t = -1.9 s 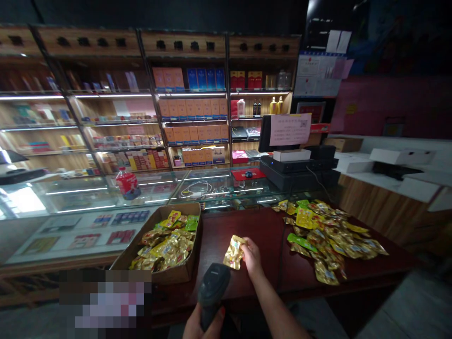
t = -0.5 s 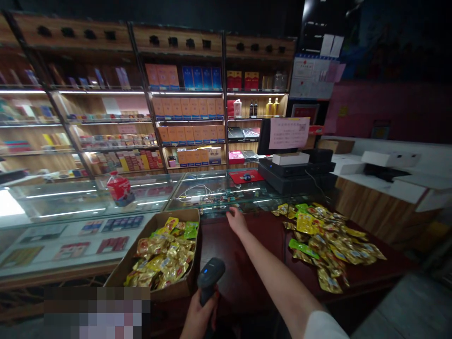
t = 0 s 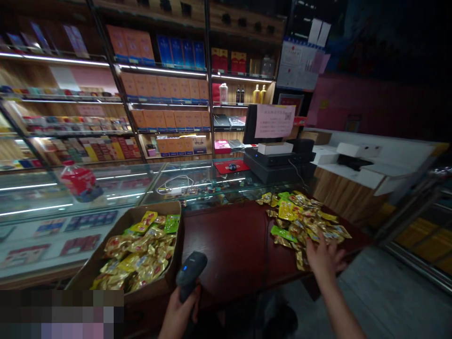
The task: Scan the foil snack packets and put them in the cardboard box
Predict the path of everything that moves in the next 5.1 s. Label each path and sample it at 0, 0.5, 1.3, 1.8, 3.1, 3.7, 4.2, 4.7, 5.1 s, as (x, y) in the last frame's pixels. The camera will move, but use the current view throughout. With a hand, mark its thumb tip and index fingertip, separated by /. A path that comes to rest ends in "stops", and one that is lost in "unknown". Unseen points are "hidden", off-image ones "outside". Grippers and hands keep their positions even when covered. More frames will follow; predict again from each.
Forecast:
gray handheld barcode scanner: (191, 272) (192, 270) (193, 275) (193, 274) (192, 309) (196, 307) (184, 322) (183, 329) (193, 322)
gold foil snack packet: hidden (264, 243) (241, 236) (227, 248) (226, 255) (226, 255) (220, 254) hidden hidden
gold foil snack packet: hidden hidden hidden (244, 240) (244, 240) (244, 240) (244, 240) (244, 240) (224, 265)
green foil snack packet: (282, 234) (252, 223) (241, 221) stops
left hand: (201, 286)/(198, 296) (202, 286)/(200, 287) (201, 287)/(200, 288) (203, 289)/(200, 292) (205, 331)/(200, 333) (211, 330)/(205, 332) outside outside outside
right hand: (310, 235)/(319, 229) (265, 224)/(271, 219) (246, 249)/(244, 235) (228, 258)/(226, 248) (227, 261)/(229, 247) (227, 261)/(230, 246) (219, 255)/(222, 241) (219, 238)/(221, 224) (231, 257)/(230, 246)

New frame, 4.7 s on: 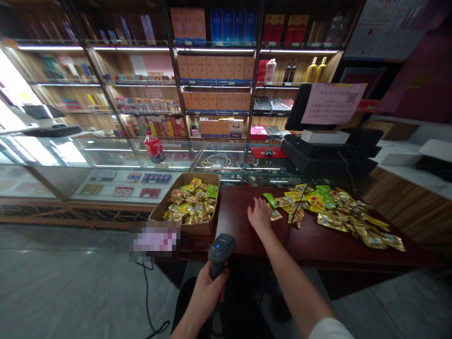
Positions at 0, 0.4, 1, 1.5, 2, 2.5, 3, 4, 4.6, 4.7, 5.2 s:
gray handheld barcode scanner: (220, 253) (227, 253) (227, 255) (233, 255) (235, 255) (234, 255) (226, 257) (231, 258) (232, 253) stops
gold foil snack packet: (275, 215) (253, 227) (252, 226) (261, 222) (261, 225) (261, 225) hidden hidden hidden hidden hidden
green foil snack packet: (270, 200) (270, 200) (270, 200) (270, 200) (270, 200) (270, 200) (270, 200) (258, 212) (253, 228) (253, 228) (254, 223)
left hand: (230, 268)/(226, 267) (236, 270)/(232, 268) (237, 267)/(232, 269) (242, 271)/(236, 271) (245, 270)/(240, 272) (243, 270)/(240, 271) (233, 274)/(231, 271) (240, 275)/(236, 273) (242, 269)/(237, 266) (243, 269)/(238, 265) (243, 267)/(238, 272)
right hand: (249, 207)/(252, 197) (257, 225)/(257, 217) (252, 230)/(253, 223) (262, 225)/(264, 214) (262, 226)/(260, 223) (261, 226)/(260, 221) (224, 185)/(225, 180) (263, 217)/(262, 209) (259, 224)/(260, 212) (258, 225)/(259, 213) (262, 224)/(266, 213)

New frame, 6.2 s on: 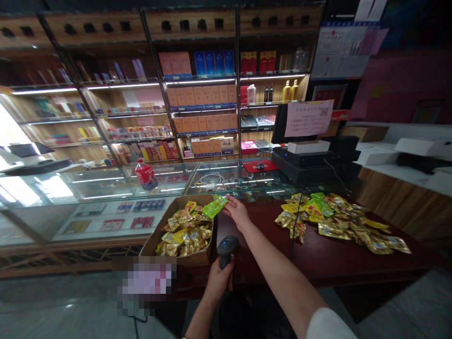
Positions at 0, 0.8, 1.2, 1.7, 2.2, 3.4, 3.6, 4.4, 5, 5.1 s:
green foil snack packet: (215, 206) (189, 212) stops
gold foil snack packet: (285, 219) (262, 233) (261, 232) (259, 233) (260, 232) hidden hidden hidden hidden hidden
yellow foil snack packet: hidden (285, 222) (285, 222) (285, 222) (285, 222) (253, 239) (254, 239) (258, 233) stops
left hand: (237, 259)/(234, 263) (237, 260)/(235, 264) (236, 262)/(233, 263) (234, 267)/(232, 270) (234, 266)/(232, 267) (233, 263)/(231, 265) (234, 264)/(232, 264) (234, 268)/(233, 268) (234, 268)/(232, 272) (234, 268)/(232, 273)
right hand: (226, 204)/(225, 198) (263, 238)/(265, 226) (262, 238)/(268, 223) (261, 240)/(263, 228) (262, 240)/(264, 229) (252, 240)/(253, 231) (253, 240)/(259, 226) (263, 237)/(261, 230) stops

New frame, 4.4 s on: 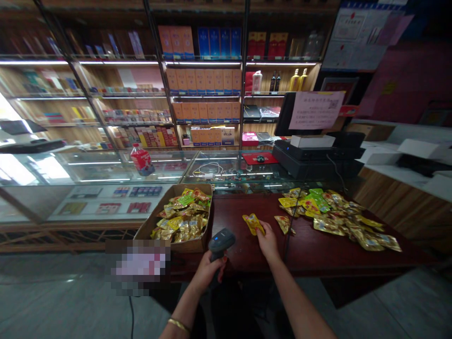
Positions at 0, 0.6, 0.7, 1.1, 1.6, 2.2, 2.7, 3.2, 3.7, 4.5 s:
gray handheld barcode scanner: (220, 244) (220, 244) (219, 245) (219, 244) (220, 245) (218, 246) (219, 245) (219, 245) (220, 249) (226, 290)
yellow foil snack packet: (253, 224) (252, 224) (251, 225) (252, 224) (255, 223) (255, 223) (259, 222) (258, 222) (264, 231) (260, 248)
left hand: (227, 256)/(226, 256) (227, 257)/(225, 260) (227, 257)/(225, 261) (226, 257)/(225, 259) (226, 259)/(226, 256) (226, 257)/(224, 260) (227, 259)/(225, 262) (226, 258)/(225, 262) (228, 263)/(227, 266) (238, 311)/(235, 312)
right hand: (258, 228)/(256, 221) (257, 228)/(255, 223) (257, 229)/(255, 223) (258, 228)/(256, 223) (259, 228)/(258, 223) (260, 227)/(259, 223) (262, 226)/(263, 221) (261, 227)/(263, 221) (266, 227)/(265, 221) (270, 234)/(259, 233)

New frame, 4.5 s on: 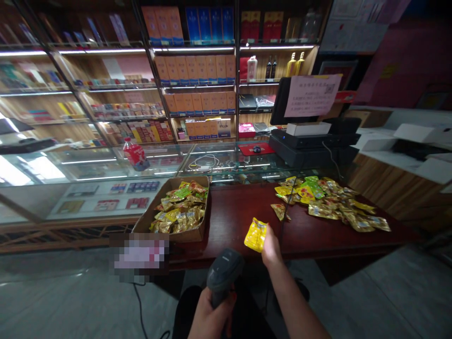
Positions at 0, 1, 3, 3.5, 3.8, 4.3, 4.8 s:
gray handheld barcode scanner: (223, 274) (226, 273) hidden hidden (224, 263) (224, 256) (222, 254)
yellow foil snack packet: (256, 234) (249, 232) (175, 201) stops
gold foil snack packet: (279, 211) (279, 211) (278, 211) (255, 218) stops
right hand: (265, 222)/(255, 221) (257, 229)/(252, 219) (257, 201)/(261, 193) (260, 215)/(250, 213) (260, 216)/(253, 213) (261, 216)/(255, 213) unknown

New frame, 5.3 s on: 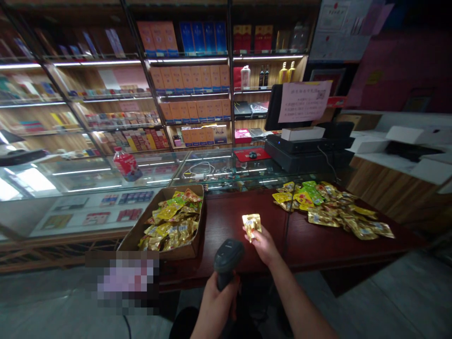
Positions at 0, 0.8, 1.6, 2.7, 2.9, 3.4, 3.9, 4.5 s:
gray handheld barcode scanner: (228, 260) (215, 250) (217, 248) (214, 244) (214, 246) (210, 255) (211, 254) (208, 248)
yellow foil snack packet: (282, 198) (282, 198) (279, 199) (253, 221) (243, 236) (245, 230) (246, 230) (216, 208)
left hand: (240, 275)/(235, 282) (223, 258)/(220, 260) (223, 262)/(220, 265) (223, 256)/(220, 260) (223, 257)/(220, 261) (221, 266)/(220, 267) (222, 265)/(221, 271) (217, 256)/(216, 261)
right hand: (250, 233)/(250, 226) (252, 229)/(257, 218) (272, 202)/(279, 195) (260, 228)/(249, 225) (254, 244)/(242, 243) (251, 239)/(244, 235) (253, 239)/(247, 235) (221, 211)/(221, 203)

